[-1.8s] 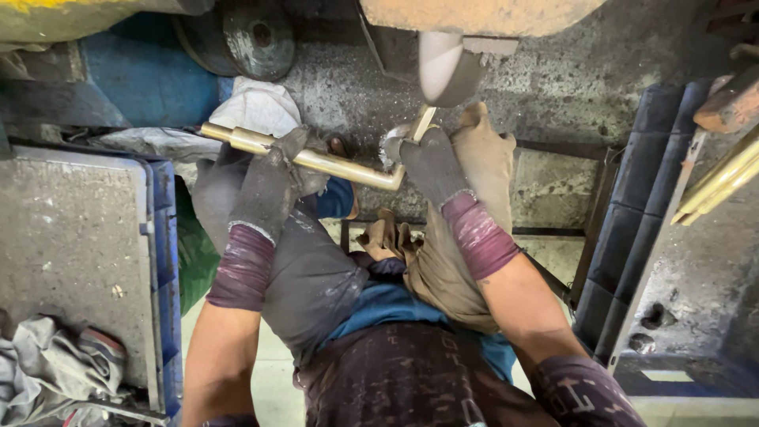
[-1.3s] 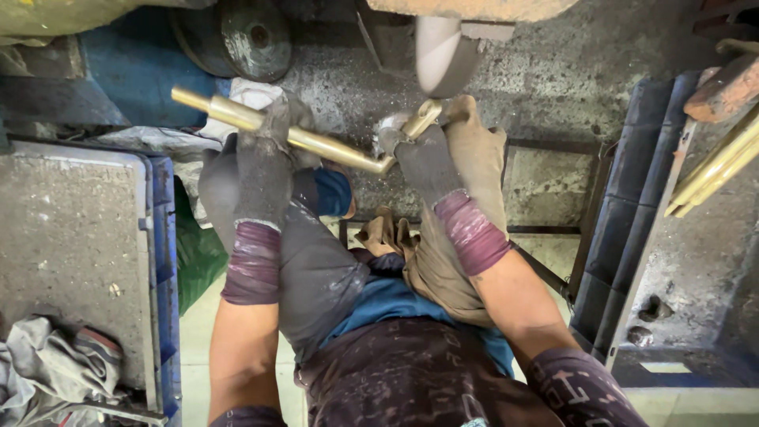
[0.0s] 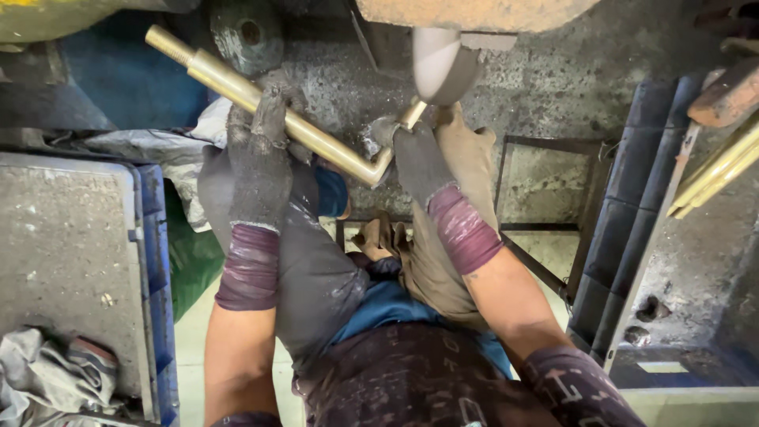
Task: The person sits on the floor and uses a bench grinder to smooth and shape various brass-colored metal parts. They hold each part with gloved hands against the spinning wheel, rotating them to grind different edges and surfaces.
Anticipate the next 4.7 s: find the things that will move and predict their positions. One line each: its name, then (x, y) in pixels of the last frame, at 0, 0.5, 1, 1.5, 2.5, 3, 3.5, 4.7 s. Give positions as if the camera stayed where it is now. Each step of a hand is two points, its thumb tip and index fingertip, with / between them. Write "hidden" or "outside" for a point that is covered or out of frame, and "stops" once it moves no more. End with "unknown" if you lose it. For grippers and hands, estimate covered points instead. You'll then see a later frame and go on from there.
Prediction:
L-shaped brass spout: (291, 122) (331, 234) (339, 349) (353, 375) (313, 158) (339, 118) (344, 97) (396, 143)
left hand: (277, 117)/(270, 88) (335, 237)/(308, 219) (353, 351)/(341, 315) (366, 298)/(372, 267) (358, 194)/(360, 156) (364, 170)/(336, 138) (363, 145)/(365, 102) (374, 117)/(369, 105)
right hand: (387, 141)/(386, 132) (433, 208)/(425, 203) (448, 305)/(444, 267) (448, 256)/(451, 244) (446, 133)/(418, 129) (415, 142)/(411, 128) (412, 142)/(405, 128) (394, 152)/(413, 130)

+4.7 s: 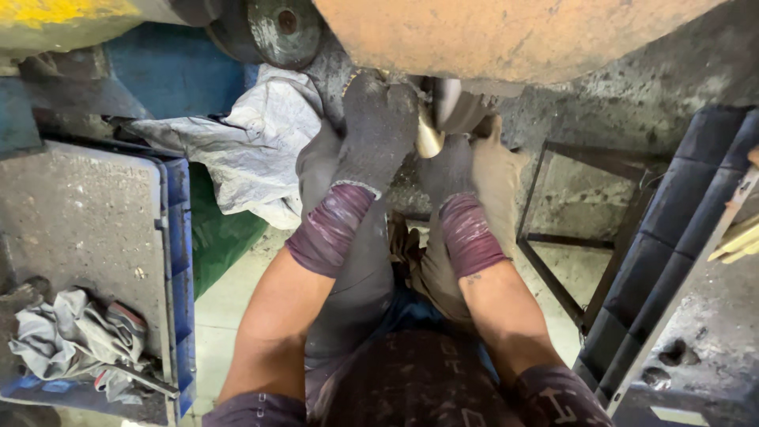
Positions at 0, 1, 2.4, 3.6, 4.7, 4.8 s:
L-shaped brass spout: (425, 133) (302, 315) (374, 125) (376, 89) (355, 91) (357, 96)
reddish-brown polishing compound bar: (754, 155) (754, 155) outside (429, 152) outside outside
left hand: (405, 103)/(401, 90) (322, 304)/(311, 274) (377, 157)/(410, 131) (410, 111)/(394, 103) (357, 133)/(386, 105) (358, 131)/(391, 103)
right hand: (421, 143)/(442, 121) (473, 284)/(481, 261) outside (413, 147)/(449, 131) (744, 95)/outside (754, 95)/outside

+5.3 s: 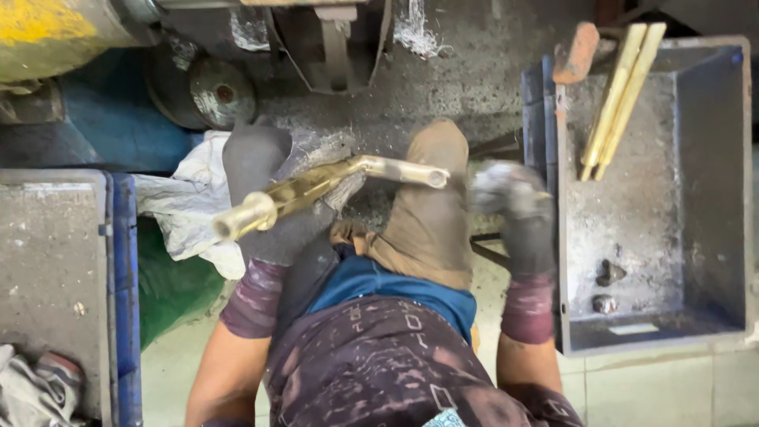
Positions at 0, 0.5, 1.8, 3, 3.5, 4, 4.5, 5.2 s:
L-shaped brass spout: (320, 181) (313, 223) (299, 195) (300, 109) (301, 103) (308, 101) (310, 97) (304, 99)
left hand: (341, 192)/(348, 167) (317, 239)/(335, 215) (297, 156)/(291, 149) (329, 124)/(322, 105) (326, 119)/(317, 115) (331, 115)/(322, 112) (323, 113)/(318, 105) (307, 135)/(303, 112)
right hand: (519, 182)/(501, 171) (432, 210)/(420, 202) (412, 128)/(384, 146) (396, 118)/(399, 121) (394, 111)/(391, 116) (394, 104)/(394, 118) (408, 110)/(395, 118) (388, 117)/(372, 116)

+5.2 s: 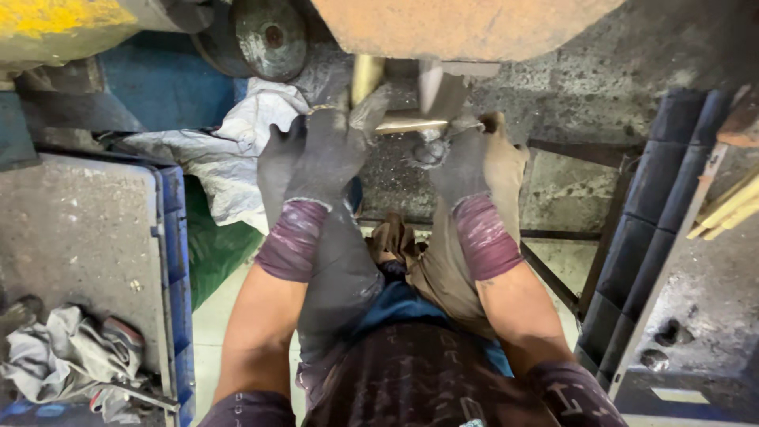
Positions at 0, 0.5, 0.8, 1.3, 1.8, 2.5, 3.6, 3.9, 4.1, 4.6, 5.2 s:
L-shaped brass spout: (366, 83) (381, 91) (378, 85) (364, 85) (382, 89) (359, 98) (372, 100) (368, 103) (367, 96) (362, 81) (325, 258)
left hand: (365, 127)/(364, 99) (389, 106)/(381, 88) (379, 119)/(390, 85) (355, 132)/(353, 96) (385, 120)/(393, 78) (360, 132)/(344, 106) (337, 144)/(326, 133) (353, 150)/(352, 122) (352, 130)/(367, 103) (371, 122)/(368, 102) (368, 287)/(360, 248)
right hand: (457, 113)/(439, 109) (474, 110)/(445, 111) (471, 106)/(447, 112) (463, 102)/(441, 114) (475, 103)/(442, 103) (442, 119)/(426, 114) (472, 105)/(448, 109) (468, 107)/(446, 111) (468, 106)/(451, 117) (459, 118)/(443, 119) (462, 273)/(459, 246)

